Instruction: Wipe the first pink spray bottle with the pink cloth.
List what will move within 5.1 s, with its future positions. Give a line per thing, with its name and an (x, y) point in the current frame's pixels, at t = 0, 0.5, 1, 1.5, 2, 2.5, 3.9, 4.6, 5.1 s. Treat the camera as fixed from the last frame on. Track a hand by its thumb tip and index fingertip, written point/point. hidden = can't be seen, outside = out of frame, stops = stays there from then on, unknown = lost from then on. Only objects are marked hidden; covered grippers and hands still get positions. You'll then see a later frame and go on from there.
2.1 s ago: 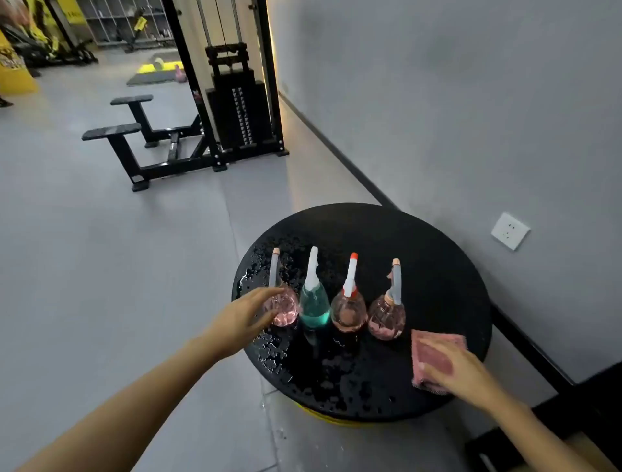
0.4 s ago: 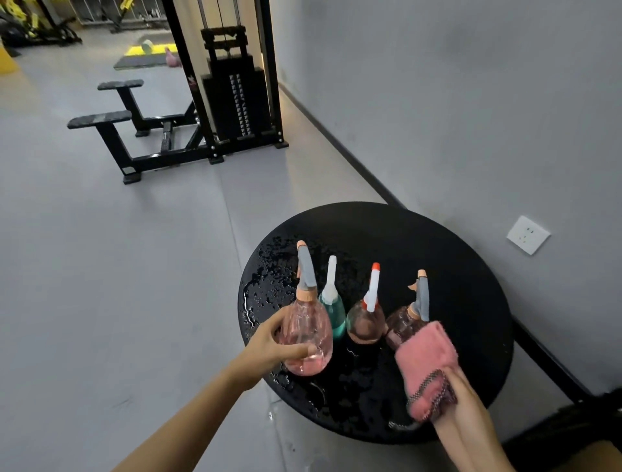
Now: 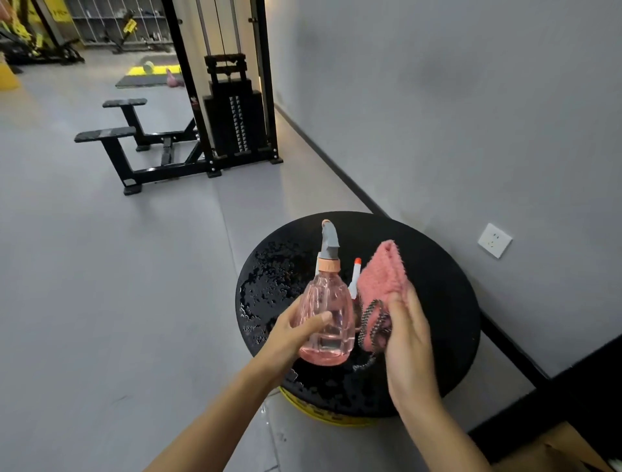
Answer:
pink spray bottle with grey and peach trigger: (327, 311) (342, 331) (357, 356) (354, 345) (349, 346) (358, 357) (347, 359) (353, 368) (359, 362)
pink cloth: (381, 294) (355, 298) (364, 317) (356, 338) (360, 354) (369, 363) (355, 346) (357, 329) (367, 359)
left hand: (335, 319)/(333, 298) (345, 299)/(367, 287) (353, 316)/(383, 296) (348, 310)/(381, 296) (347, 315)/(380, 305) (352, 330)/(381, 322) (335, 327)/(377, 324) (341, 330)/(385, 329) (336, 334)/(379, 338)
right hand: (387, 288)/(386, 261) (346, 324)/(355, 260) (366, 319)/(368, 255) (357, 351)/(366, 282) (344, 387)/(354, 312) (341, 405)/(336, 330) (356, 362)/(363, 294) (355, 336)/(362, 272) (334, 393)/(334, 321)

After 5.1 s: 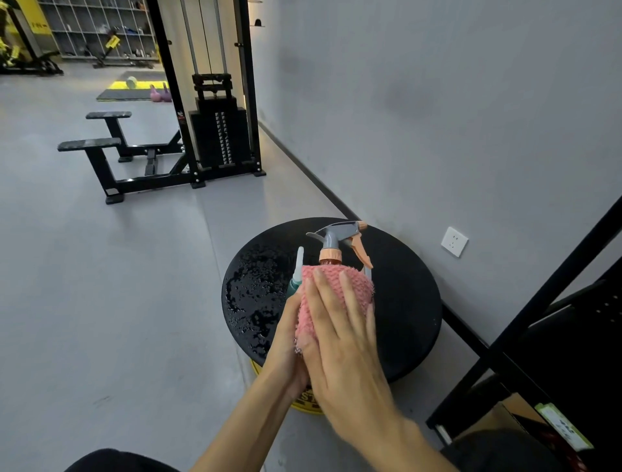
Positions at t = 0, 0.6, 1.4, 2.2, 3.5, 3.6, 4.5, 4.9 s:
pink spray bottle with grey and peach trigger: (328, 309) (326, 310) (323, 312) (321, 320) (328, 314) stops
pink cloth: (332, 300) (331, 302) (325, 279) (323, 278) (335, 239) (338, 238) (333, 239) (328, 240)
left hand: (311, 290)/(344, 291) (311, 295)/(347, 296) (312, 293)/(342, 288) (309, 302)/(338, 294) (322, 306)/(345, 303) (323, 307)/(344, 300) (341, 333)/(353, 313) (333, 331)/(350, 320)
right hand: (309, 327)/(309, 275) (306, 328)/(314, 276) (321, 293)/(322, 246) (314, 289)/(325, 241) (317, 254)/(321, 213) (318, 250)/(329, 207) (312, 256)/(317, 214) (306, 277)/(302, 232)

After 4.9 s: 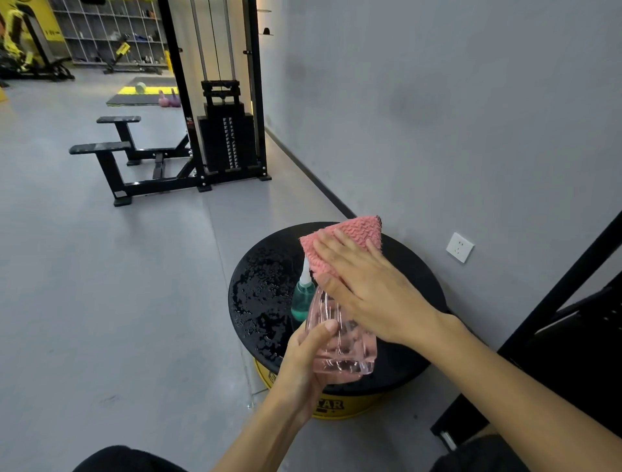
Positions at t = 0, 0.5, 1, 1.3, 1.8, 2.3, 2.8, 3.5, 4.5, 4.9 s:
pink cloth: (340, 242) (347, 242) (349, 247) (351, 250) (347, 246) stops
left hand: (345, 331)/(360, 321) (350, 328)/(360, 309) (356, 336)/(366, 320) (361, 334)/(366, 319) (353, 335)/(364, 321) (357, 334)/(364, 321) (352, 328)/(362, 316) (353, 332)/(366, 315) (349, 330)/(366, 316) (346, 330)/(365, 316)
right hand: (320, 277)/(314, 234) (336, 271)/(344, 222) (343, 274)/(351, 223) (327, 275)/(336, 224) (325, 273)/(334, 222) (327, 282)/(322, 237) (329, 280)/(322, 235) (333, 267)/(330, 223) (348, 266)/(352, 217) (352, 262)/(357, 217)

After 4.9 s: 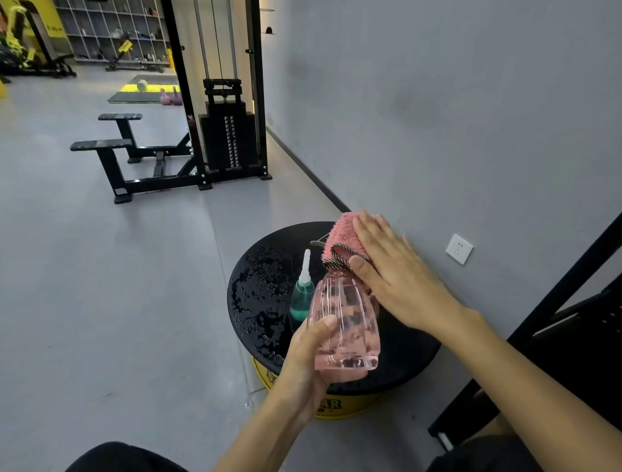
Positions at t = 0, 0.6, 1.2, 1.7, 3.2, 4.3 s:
pink spray bottle with grey and peach trigger: (343, 309) (340, 310) (338, 318) (336, 325) (323, 318) (324, 312)
pink cloth: (348, 240) (344, 241) (350, 251) (347, 258) (330, 298) (320, 303)
left hand: (344, 328)/(364, 315) (353, 323)/(356, 308) (344, 326)/(355, 314) (342, 334)/(353, 320) (309, 303)/(341, 301) (289, 293)/(343, 291)
right hand: (351, 261)/(356, 215) (337, 262)/(337, 220) (335, 280)/(322, 246) (336, 283)/(323, 250) (337, 327)/(315, 282) (322, 315)/(314, 263)

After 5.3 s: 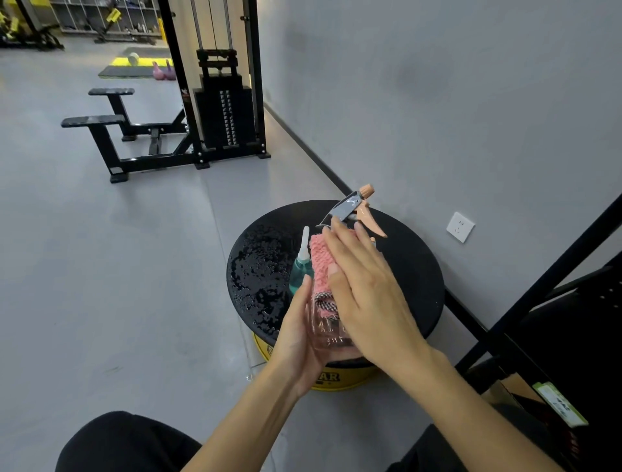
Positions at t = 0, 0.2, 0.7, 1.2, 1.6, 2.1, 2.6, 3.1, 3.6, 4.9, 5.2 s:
pink spray bottle with grey and peach trigger: (328, 292) (328, 289) (329, 289) (327, 294) (327, 294) (330, 289) (331, 288) (329, 288) (327, 295) (332, 296) (327, 309)
pink cloth: (328, 271) (323, 289) (330, 276) (327, 273) (329, 270) (329, 286) (330, 291) (327, 285) (329, 276) (330, 296) (332, 271)
left hand: (312, 275)/(351, 280) (311, 276)/(346, 274) (312, 275)/(346, 275) (314, 278)/(349, 281) (311, 278)/(347, 278) (314, 280)/(347, 280) (309, 282)/(341, 279) (309, 281)/(341, 288) (312, 281)/(346, 286) (309, 287)/(344, 286) (316, 288)/(348, 300)
right hand: (334, 263)/(324, 223) (320, 298)/(316, 247) (328, 289)/(330, 238) (330, 281)/(327, 235) (335, 274)/(334, 229) (321, 308)/(331, 250) (321, 318)/(330, 258) (321, 304)/(327, 250) (327, 292)/(333, 238) (312, 326)/(317, 265) (332, 277)/(336, 226)

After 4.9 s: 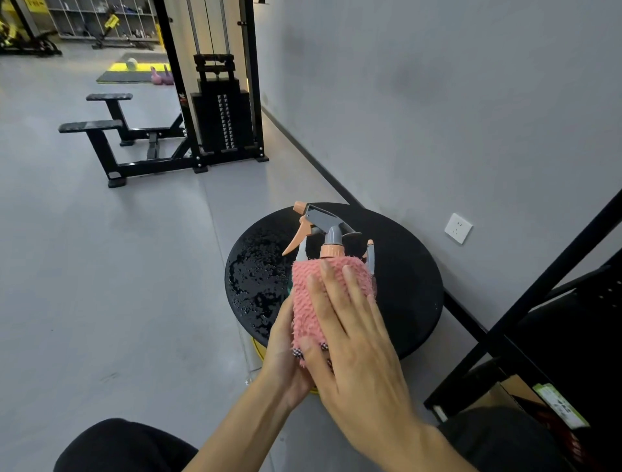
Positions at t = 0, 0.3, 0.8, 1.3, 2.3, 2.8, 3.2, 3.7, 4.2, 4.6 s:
pink spray bottle with grey and peach trigger: (329, 300) (324, 312) (324, 316) (327, 317) (338, 323) (344, 326) (345, 324) (332, 319) stops
pink cloth: (327, 300) (328, 274) (326, 279) (334, 270) (326, 239) (320, 240) (321, 241) (328, 240) (335, 241) (333, 241)
left hand: (306, 291)/(341, 290) (313, 292)/(346, 303) (312, 297)/(340, 303) (315, 298)/(345, 301) (319, 289)/(359, 299) (318, 292)/(362, 304) (318, 294)/(363, 303) (310, 293)/(354, 299) (315, 295)/(361, 304) (315, 294)/(364, 305)
right hand: (309, 330)/(314, 269) (329, 280)/(332, 230) (323, 289)/(327, 238) (338, 287)/(324, 252) (306, 261)/(320, 207) (293, 257)/(315, 201) (299, 252)/(316, 202) (314, 265)/(345, 210) (314, 266)/(349, 211) (311, 262)/(343, 210)

